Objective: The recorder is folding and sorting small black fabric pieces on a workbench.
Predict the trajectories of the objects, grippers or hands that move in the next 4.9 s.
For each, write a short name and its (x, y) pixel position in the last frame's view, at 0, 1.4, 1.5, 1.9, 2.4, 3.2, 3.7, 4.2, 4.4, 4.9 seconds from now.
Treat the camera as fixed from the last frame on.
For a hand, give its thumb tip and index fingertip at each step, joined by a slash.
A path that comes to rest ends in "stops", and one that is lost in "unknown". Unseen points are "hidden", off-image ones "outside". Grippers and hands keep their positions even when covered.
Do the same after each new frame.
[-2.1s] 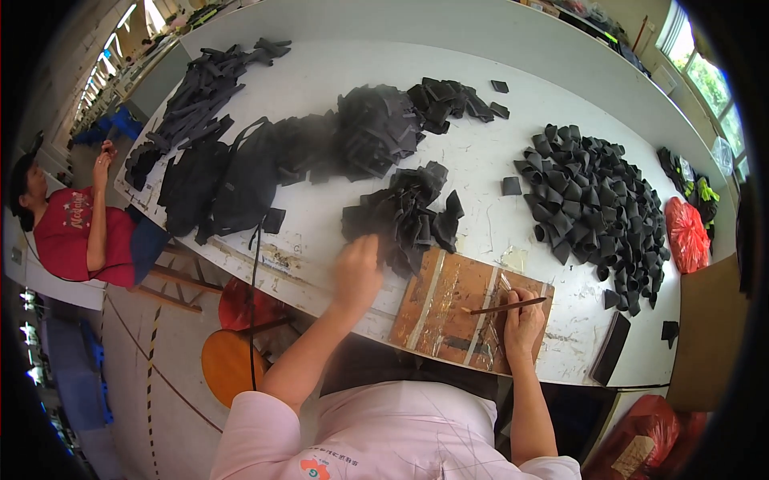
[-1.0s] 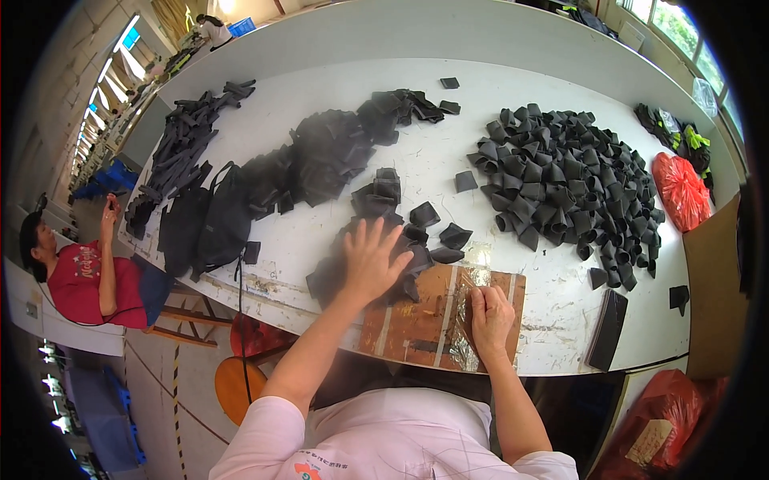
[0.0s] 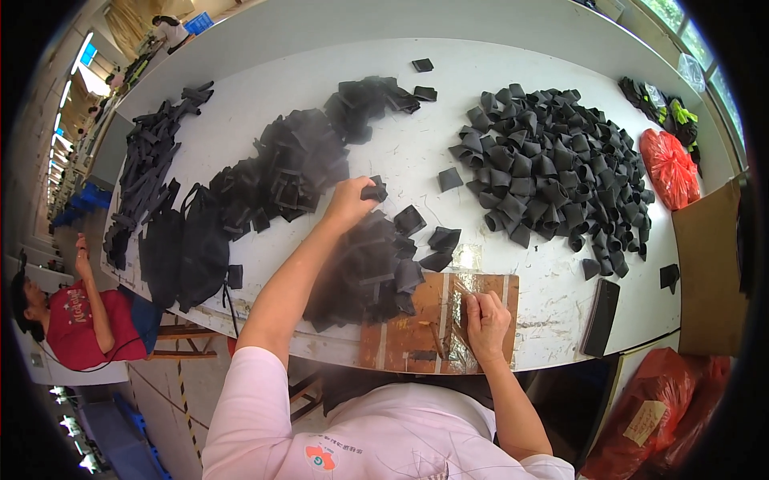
heap of flat black fabric pieces: (367, 274) (366, 276) (363, 275) (362, 269) (343, 273) (343, 273) (358, 266) stops
small black fabric sleeve: (234, 277) (234, 277) (234, 277) (234, 277) (234, 277) (234, 277) (234, 277) (252, 281) (261, 283) (289, 288)
small black fabric sleeve: (374, 190) (357, 198) stops
small black fabric sleeve: hidden hidden hidden hidden (350, 345) (355, 329) hidden hidden hidden hidden
left hand: (376, 203)/(372, 187) (387, 270)/(379, 240) (401, 289)/(382, 249) (409, 284)/(385, 240) (350, 359)/(341, 341) (343, 340)/(341, 330) (383, 305)/(375, 274) (249, 276)/(243, 270) (248, 272)/(244, 269) (295, 290)/(293, 294)
right hand: (472, 297)/(474, 304) (474, 296)/(477, 303) (474, 296)/(477, 302) (482, 294)/(483, 300) stops

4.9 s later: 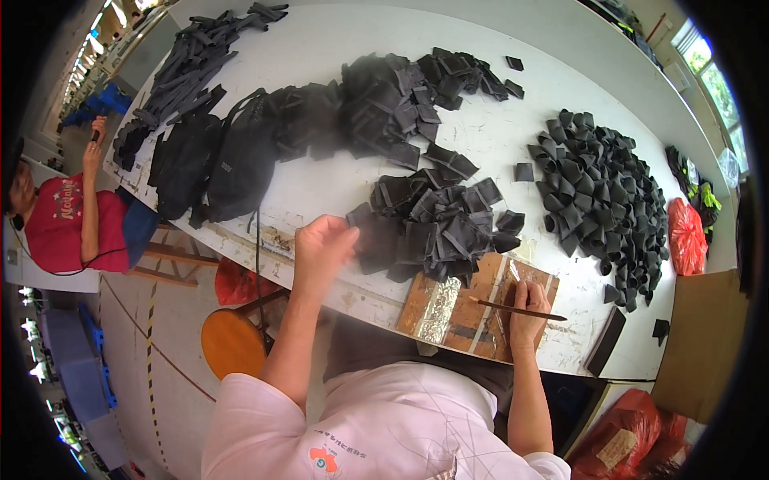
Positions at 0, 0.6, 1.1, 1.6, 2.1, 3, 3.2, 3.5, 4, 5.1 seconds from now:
small black fabric sleeve: (352, 226) (513, 355) (510, 367) (502, 341) (500, 339) (497, 339) (509, 340) (553, 320) (563, 329) (544, 316)
left hand: (351, 231)/(347, 234) (487, 344)/(495, 341) (482, 346)/(487, 340) (479, 342)/(476, 336) (479, 333)/(476, 320) (480, 334)/(483, 323) (480, 321)/(482, 316) (508, 291)/(522, 285) (534, 318)/(546, 297) (531, 313)/(537, 296)
right hand: (524, 283)/(523, 291) (514, 330)/(506, 325) (511, 331)/(504, 324) (484, 350)/(502, 335) (496, 330)/(499, 326) (500, 329)/(496, 332) (512, 328)/(500, 339) (554, 291)/(540, 312) (522, 329)/(550, 298) (522, 319)/(535, 307)

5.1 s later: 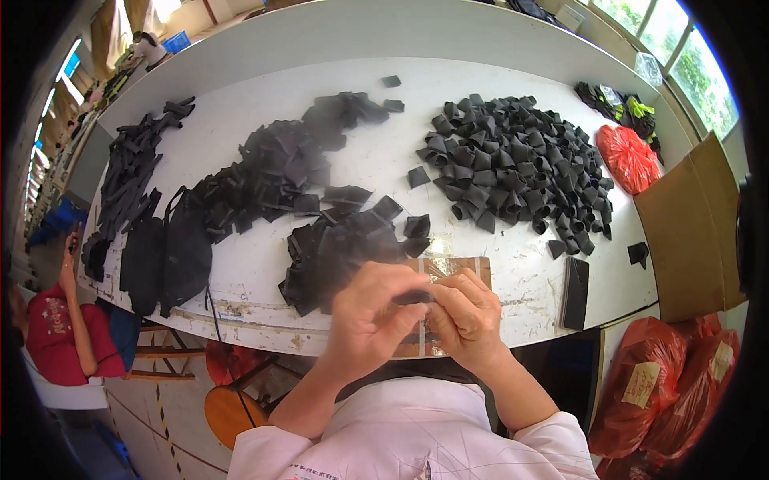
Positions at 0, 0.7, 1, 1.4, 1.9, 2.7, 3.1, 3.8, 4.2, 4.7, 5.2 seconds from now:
small metal thread snips: hidden hidden (501, 304) (434, 321) hidden hidden hidden hidden hidden hidden hidden
small black fabric sleeve: (306, 204) (314, 207) (316, 202) (295, 240) (411, 314) (422, 327) (424, 308) (404, 292) (410, 299) (417, 295) hidden
left hand: (415, 298)/(417, 282) (317, 216)/(317, 200) (313, 206)/(312, 201) (283, 238)/(287, 233) (411, 325)/(406, 320) (402, 317)/(403, 306) (407, 299)/(407, 288) (368, 282)/(375, 281) (397, 297)/(394, 281) (410, 299)/(410, 289) (338, 205)/(340, 194)
right hand: (428, 308)/(429, 292) (532, 213)/(515, 220) (510, 292)/(508, 296) (456, 324)/(461, 327) (406, 340)/(421, 319) (442, 313)/(436, 332) (434, 284)/(424, 300) (429, 303)/(436, 286) (430, 307)/(433, 295) (429, 298)/(432, 293) (508, 264)/(494, 263)

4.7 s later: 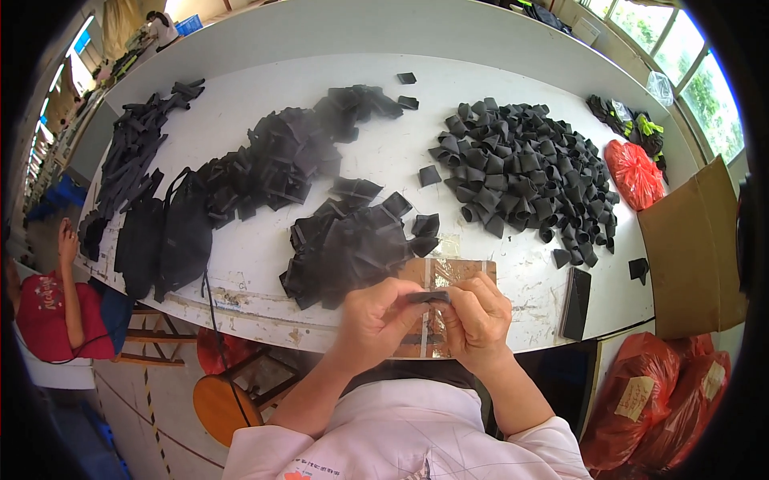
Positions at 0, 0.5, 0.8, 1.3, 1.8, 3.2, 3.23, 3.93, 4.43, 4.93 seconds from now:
small black fabric sleeve: (345, 187) (351, 190) (342, 176) (421, 317) (427, 334) (422, 295) (423, 294) hidden hidden hidden
small black fabric sleeve: (368, 190) (368, 190) (368, 190) (368, 190) (368, 190) (368, 190) (368, 190) (374, 189) (369, 176) (418, 336)
left hand: (419, 299)/(420, 290) (345, 200)/(347, 190) (332, 185)/(332, 183) (422, 336)/(418, 333) (423, 340)/(423, 320) (399, 292)/(407, 276) (401, 292)/(410, 275) (366, 192)/(371, 182) (357, 185)/(356, 184) (409, 333)/(406, 332)
right hand: (439, 299)/(442, 294) (516, 270)/(501, 268) (476, 314)/(473, 314) (420, 340)/(433, 324) (446, 326)/(440, 330) (436, 303)/(444, 294) (436, 303)/(443, 295) (500, 284)/(488, 291) (500, 318)/(491, 325) (409, 361)/(427, 328)

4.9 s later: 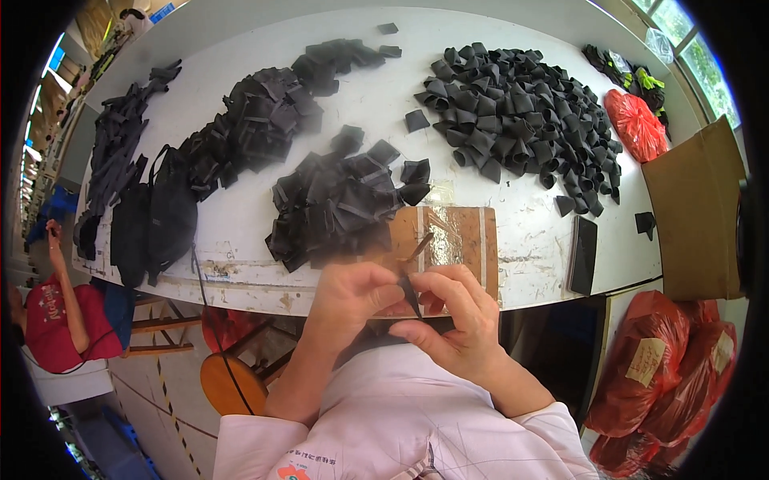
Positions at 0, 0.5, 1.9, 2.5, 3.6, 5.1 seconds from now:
small black fabric sleeve: (410, 293) (404, 278) (412, 249) (419, 261) (420, 247) (478, 228)
left hand: (399, 290)/(398, 289) (395, 285)/(396, 280) (382, 235)/(401, 203) (395, 240)/(400, 206) (396, 244)/(398, 234) (375, 264)/(370, 233)
right hand: (401, 321)/(418, 283) (422, 294)/(419, 282) (429, 222)/(430, 250) (430, 237)/(437, 253) (417, 266)/(430, 232) (466, 249)/(463, 252)

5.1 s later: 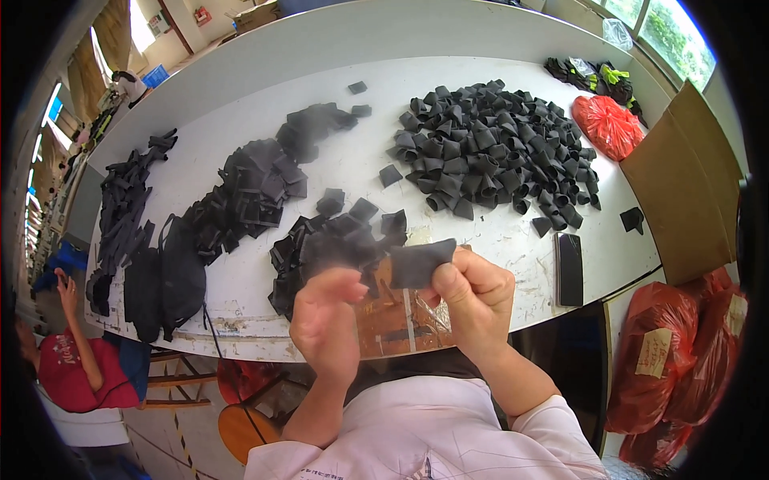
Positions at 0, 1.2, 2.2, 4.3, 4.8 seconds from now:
small black fabric sleeve: (421, 264) (418, 315) hidden hidden hidden
left hand: (349, 305)/(343, 280) (405, 326)/(402, 317) unknown
right hand: (421, 283)/(420, 286) (430, 335)/(426, 326) (484, 232)/(487, 232) (473, 264)/(474, 265) (487, 261)/(486, 264)

